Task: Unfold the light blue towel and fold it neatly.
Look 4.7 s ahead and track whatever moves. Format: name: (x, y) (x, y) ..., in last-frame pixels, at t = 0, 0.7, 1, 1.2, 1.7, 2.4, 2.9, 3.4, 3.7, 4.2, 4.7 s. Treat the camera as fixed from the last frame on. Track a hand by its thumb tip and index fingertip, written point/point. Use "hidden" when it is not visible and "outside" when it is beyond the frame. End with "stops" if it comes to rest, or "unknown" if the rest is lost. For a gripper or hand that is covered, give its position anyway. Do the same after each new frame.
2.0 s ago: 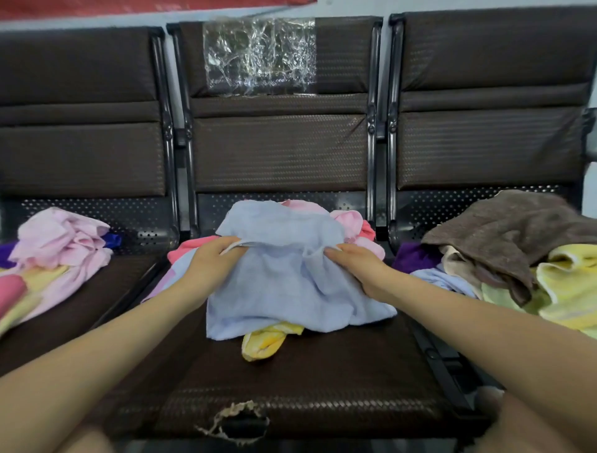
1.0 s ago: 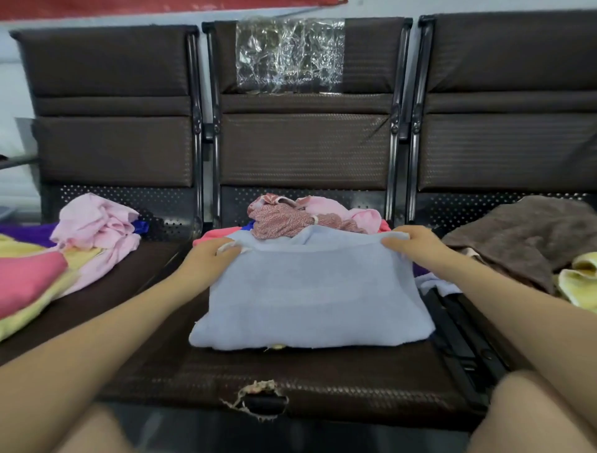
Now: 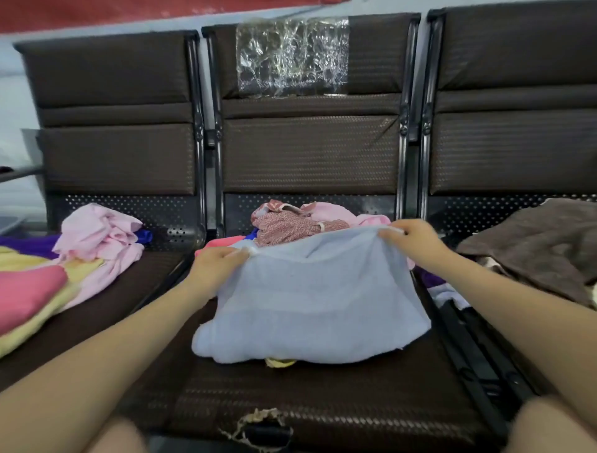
light blue towel: (315, 297) (309, 223) (314, 248) (331, 323) (325, 324) (325, 327) (318, 327) (318, 313) (321, 306) stops
left hand: (247, 247)/(248, 251) (105, 6)/outside (144, 45)/(156, 56) (208, 171)/(215, 169) (244, 213)/(250, 215) (299, 305)/(295, 311) (316, 399)/(309, 397) (307, 335)/(287, 354) (295, 310)/(288, 324) (299, 359)/(300, 344) (248, 336)/(259, 326)
right hand: (381, 231)/(397, 248) (502, 25)/(480, 24) (493, 39)/(456, 52) (425, 171)/(424, 179) (396, 234)/(397, 236) (346, 304)/(357, 316) (354, 396)/(345, 390) (340, 352)/(350, 358) (348, 313)/(379, 329) (348, 355)/(340, 351) (371, 342)/(361, 333)

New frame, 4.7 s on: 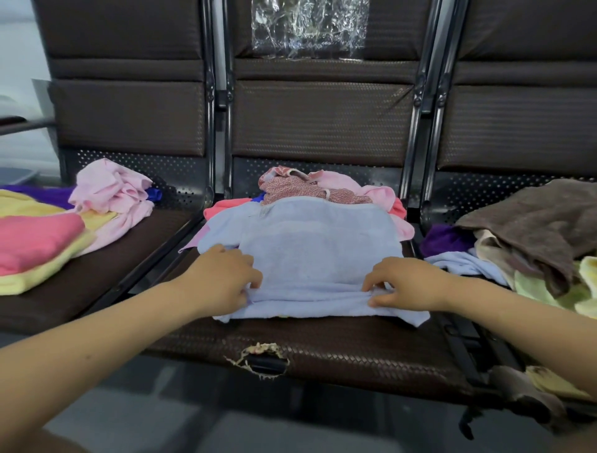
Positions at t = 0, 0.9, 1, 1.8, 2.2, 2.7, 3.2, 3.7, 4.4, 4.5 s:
light blue towel: (319, 260) (325, 255) (321, 255) (323, 309) (325, 281) (324, 260) (327, 260) (328, 263) stops
left hand: (253, 284)/(263, 277) (235, 249)/(237, 251) (229, 241)/(228, 242) (205, 359)/(189, 365) (219, 232)/(221, 244) (250, 195)/(253, 202) (253, 241)/(264, 256) (253, 242)/(243, 256) (267, 233)/(260, 241) (265, 232)/(259, 239)
right hand: (365, 297)/(357, 290) (413, 252)/(419, 256) (427, 251)/(433, 258) (459, 367)/(473, 374) (416, 253)/(410, 259) (395, 234)/(401, 246) (397, 278)/(413, 290) (404, 275)/(409, 285) (383, 263)/(384, 267) (387, 263)/(383, 266)

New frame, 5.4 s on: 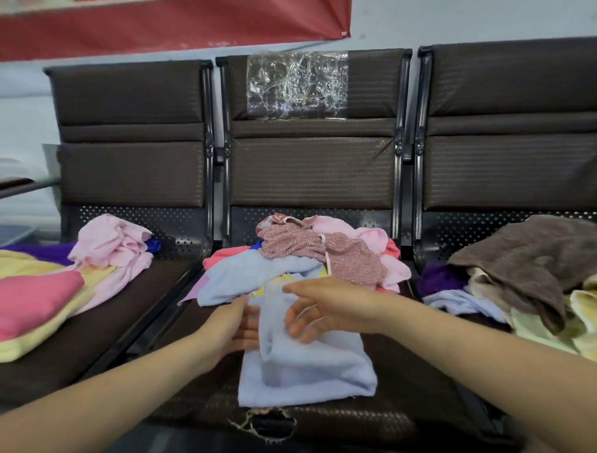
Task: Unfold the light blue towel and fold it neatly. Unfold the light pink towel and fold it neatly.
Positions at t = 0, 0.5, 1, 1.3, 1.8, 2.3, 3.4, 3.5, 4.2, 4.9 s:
light blue towel: (303, 350) (294, 347) (298, 346) (290, 350) (184, 317) outside (11, 318) (12, 317) (44, 283) (44, 283)
light pink towel: (110, 241) (110, 241) (110, 241) (110, 241) (110, 241) (110, 241) (104, 234) (109, 224) (262, 192) (333, 302)
left hand: (250, 296)/(263, 314) (251, 302)/(259, 301) (272, 318)/(277, 330) (252, 327)/(257, 316) (148, 301)/(163, 303) outside (8, 274)/(5, 280) (9, 274)/(8, 280) (203, 148)/(240, 165) (336, 296)/(337, 302)
right hand: (289, 290)/(284, 303) (321, 306)/(334, 311) (299, 301)/(303, 301) (293, 327)/(288, 317) (209, 260)/(200, 304) (11, 253)/(3, 261) (110, 208)/(112, 214) (113, 188)/(118, 195) (282, 73)/(267, 79) (380, 271)/(396, 287)

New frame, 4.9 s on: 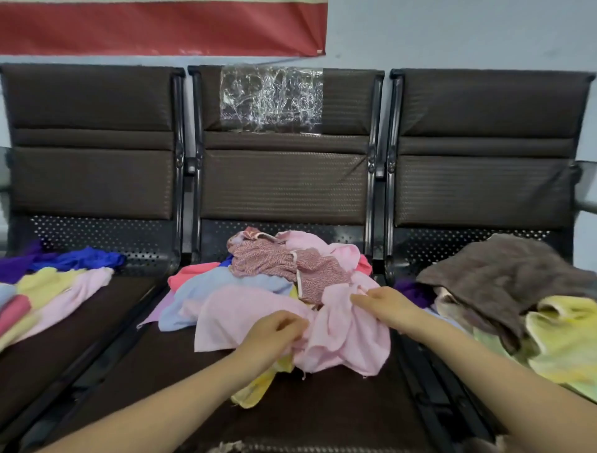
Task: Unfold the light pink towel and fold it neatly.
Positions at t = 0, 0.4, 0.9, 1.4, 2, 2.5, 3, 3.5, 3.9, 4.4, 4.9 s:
light pink towel: (303, 327) (306, 322) (289, 341) (294, 350) (298, 347) (293, 289) (287, 300) (279, 292) (280, 295) (287, 288) (283, 282)
left hand: (306, 322)/(306, 329) (298, 293)/(293, 314) (267, 261)/(275, 272) (265, 286)/(253, 308) (243, 308)/(216, 321) (223, 216)/(230, 224) (253, 234)/(251, 238) (296, 318)/(295, 327) (313, 336)/(304, 344) (267, 265)/(285, 267) (234, 225)/(243, 228)
right hand: (350, 295)/(366, 312) (337, 308)/(341, 268) (291, 324)/(288, 301) (291, 297)/(287, 303) (355, 293)/(349, 304) (360, 193)/(349, 204) (341, 257)/(346, 254) (334, 304)/(336, 311) (332, 305)/(336, 307) (343, 262)/(334, 267) (370, 224)/(352, 220)

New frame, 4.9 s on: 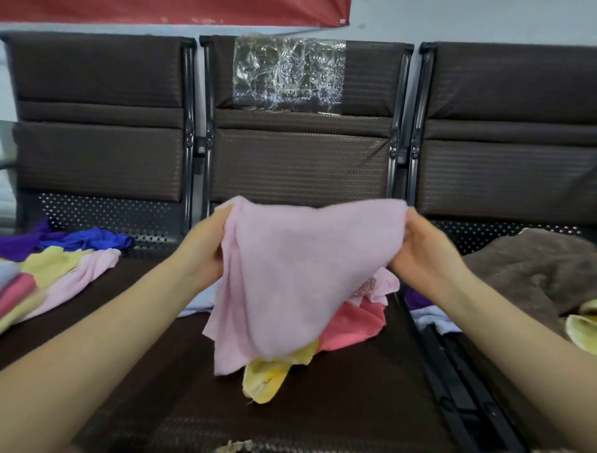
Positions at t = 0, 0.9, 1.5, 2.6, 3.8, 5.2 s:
light pink towel: (298, 271) (286, 288) (320, 282) (304, 321) (302, 305) (312, 310)
left hand: (247, 206)/(257, 209) (239, 306)/(242, 308) (245, 225)/(262, 225) (227, 316)/(231, 329) (284, 293)/(262, 315) (266, 292)/(266, 304)
right hand: (398, 210)/(378, 205) (364, 254)/(342, 253) (425, 194)/(403, 203) (303, 402)/(302, 378) (328, 307)/(329, 303) (367, 289)/(361, 287)

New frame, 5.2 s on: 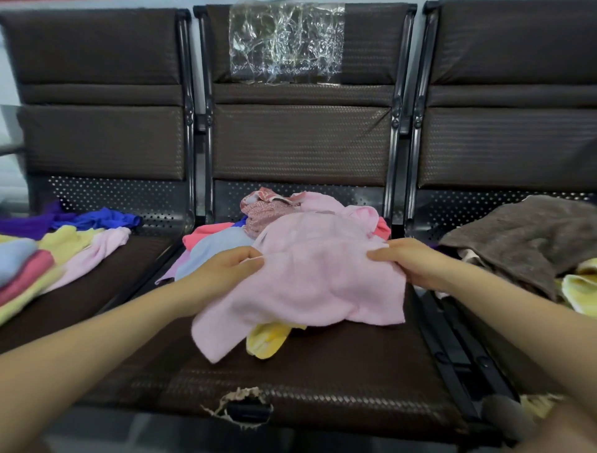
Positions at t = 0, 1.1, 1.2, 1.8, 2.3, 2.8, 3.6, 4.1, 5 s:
light pink towel: (312, 276) (304, 306) (303, 308) (303, 305) (308, 198) (290, 187) (297, 294) (297, 310) (291, 299)
left hand: (268, 259)/(269, 270) (255, 264)/(252, 275) (254, 268)/(249, 277) (227, 271)/(223, 280) (183, 125)/(191, 118) outside (208, 201)/(210, 202) (238, 220)/(232, 210) (294, 391)/(289, 372)
right hand: (366, 256)/(361, 254) (358, 285)/(362, 285) (358, 288)/(367, 288) (386, 258)/(402, 268) (437, 101)/(434, 120) outside (368, 204)/(368, 219) (349, 223)/(345, 215) (321, 354)/(324, 358)

